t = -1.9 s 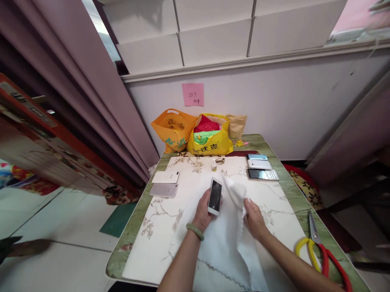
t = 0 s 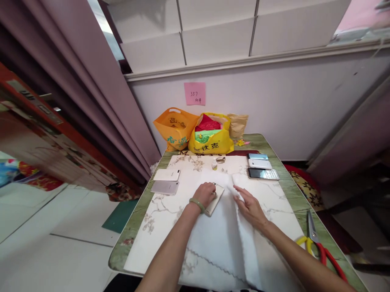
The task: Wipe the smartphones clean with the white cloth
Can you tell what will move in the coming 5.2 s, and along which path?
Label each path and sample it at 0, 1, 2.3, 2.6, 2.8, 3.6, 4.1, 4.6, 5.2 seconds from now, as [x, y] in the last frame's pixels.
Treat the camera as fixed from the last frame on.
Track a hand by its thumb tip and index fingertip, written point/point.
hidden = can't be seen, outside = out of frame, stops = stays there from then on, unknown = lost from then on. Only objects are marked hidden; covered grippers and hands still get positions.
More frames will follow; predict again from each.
gold smartphone with ring holder: [214, 200] [213, 198] [210, 193] [209, 194] [209, 194] [206, 195] [208, 195] [218, 195] [220, 196]
white cloth: [225, 231] [220, 224] [221, 223] [224, 217] [234, 229] [219, 232] [220, 235] [229, 236] [233, 234]
left hand: [214, 196]/[216, 195] [206, 193]/[205, 198] [212, 199]/[206, 195] [249, 243]/[248, 241] [235, 221]/[234, 223] [204, 194]/[206, 195] [205, 194]/[206, 196] [216, 187]/[219, 189] [218, 186]/[221, 193]
right hand: [236, 199]/[231, 195] [236, 188]/[229, 185] [254, 180]/[256, 182] unknown

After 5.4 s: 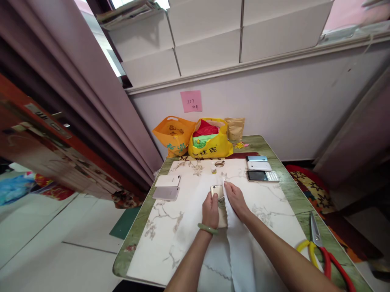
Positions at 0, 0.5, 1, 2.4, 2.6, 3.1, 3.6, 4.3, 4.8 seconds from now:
gold smartphone with ring holder: [219, 204] [216, 202] [209, 191] [215, 200] [214, 194] [213, 196] [211, 201] [215, 209] [212, 196]
white cloth: [232, 241] [229, 239] [226, 241] hidden [224, 241] [223, 240] [224, 236] [224, 236] hidden
left hand: [217, 193]/[220, 194] [212, 190]/[213, 193] [202, 182]/[204, 188] [213, 194]/[212, 202] [209, 189]/[210, 197] [209, 191]/[210, 199] [209, 194]/[208, 201] [214, 199]/[212, 207] [208, 191]/[209, 198]
right hand: [225, 183]/[223, 192] [222, 188]/[222, 197] [221, 194]/[219, 203] unknown

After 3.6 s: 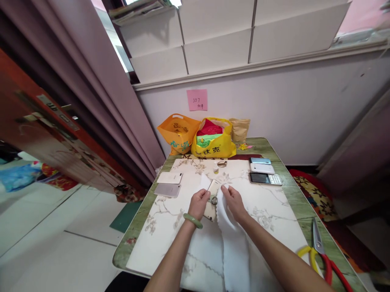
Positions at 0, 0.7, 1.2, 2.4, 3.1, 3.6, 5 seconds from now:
gold smartphone with ring holder: [213, 200] [216, 208] [214, 196] [209, 195] [211, 194] [212, 198] [218, 200]
left hand: [211, 193]/[210, 200] [216, 198]/[213, 206] [210, 190]/[211, 197] [206, 190]/[208, 197] [212, 194]/[212, 196] [211, 202]/[212, 197] [214, 202]/[215, 202]

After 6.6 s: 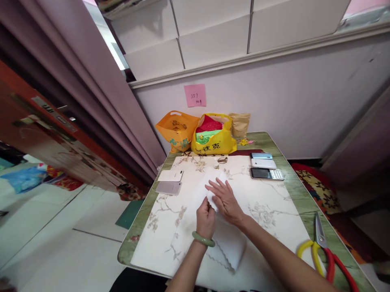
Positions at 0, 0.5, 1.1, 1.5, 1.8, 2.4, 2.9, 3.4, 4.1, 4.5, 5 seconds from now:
gold smartphone with ring holder: [210, 205] [215, 203] [213, 205] [213, 206] [214, 206] [208, 208] [214, 205] [216, 209] [218, 214] stops
white cloth: [224, 227] [226, 224] [225, 225] [225, 227] [225, 225] [220, 226] [225, 225] [227, 230] [232, 231] [230, 236] [228, 237]
left hand: [216, 204]/[217, 201] [203, 201]/[208, 200] [205, 204]/[209, 201] [204, 204]/[209, 201] [205, 204]/[209, 201] [198, 203]/[210, 200] [205, 206]/[206, 202] [208, 198]/[215, 198] [211, 201]/[215, 202] [209, 201]/[213, 203] [212, 204]/[217, 201]
right hand: [216, 195]/[210, 185] [243, 183]/[237, 173] [218, 210]/[218, 192] [220, 216]/[218, 195] [229, 211]/[221, 199] [223, 225]/[214, 212] [246, 189]/[243, 190] [235, 201]/[230, 200] [217, 197]/[222, 198] [225, 190]/[228, 199] [228, 193]/[226, 192]

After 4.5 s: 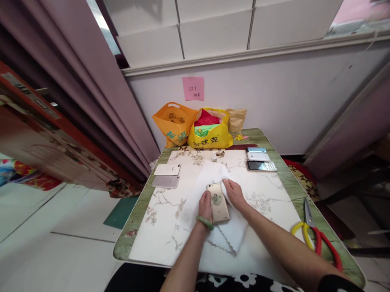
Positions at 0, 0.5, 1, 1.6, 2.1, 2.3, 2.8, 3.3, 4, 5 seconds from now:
gold smartphone with ring holder: [218, 203] [219, 203] [219, 211] [218, 206] [219, 208] [218, 206] [216, 202] stops
white cloth: [231, 223] [229, 224] [223, 229] [226, 227] [227, 229] [227, 228] [224, 226] [223, 229] [222, 222] [234, 213]
right hand: [225, 180]/[228, 189] [228, 183]/[226, 183] [218, 192]/[213, 188] [218, 192]/[213, 189] [219, 190]/[215, 187] [220, 190]/[216, 187] [227, 210]/[220, 207] [227, 216]/[217, 213] [220, 193]/[215, 190] [269, 187]/[273, 179]

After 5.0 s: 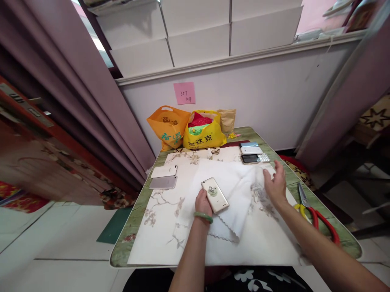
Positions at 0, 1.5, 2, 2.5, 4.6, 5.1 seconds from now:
gold smartphone with ring holder: [214, 195] [224, 197] [211, 182] [211, 191] [222, 184] [220, 187]
white cloth: [233, 203] [240, 219] [231, 217] [228, 217] hidden [235, 208]
left hand: [208, 188]/[209, 186] [218, 189]/[219, 188] [210, 185]/[215, 182] [205, 186]/[206, 184] [225, 186]/[221, 186] [221, 186]/[219, 185]
right hand: [263, 173]/[266, 165] [253, 179]/[256, 182] [224, 179]/[224, 176] [220, 178]/[221, 185] unknown

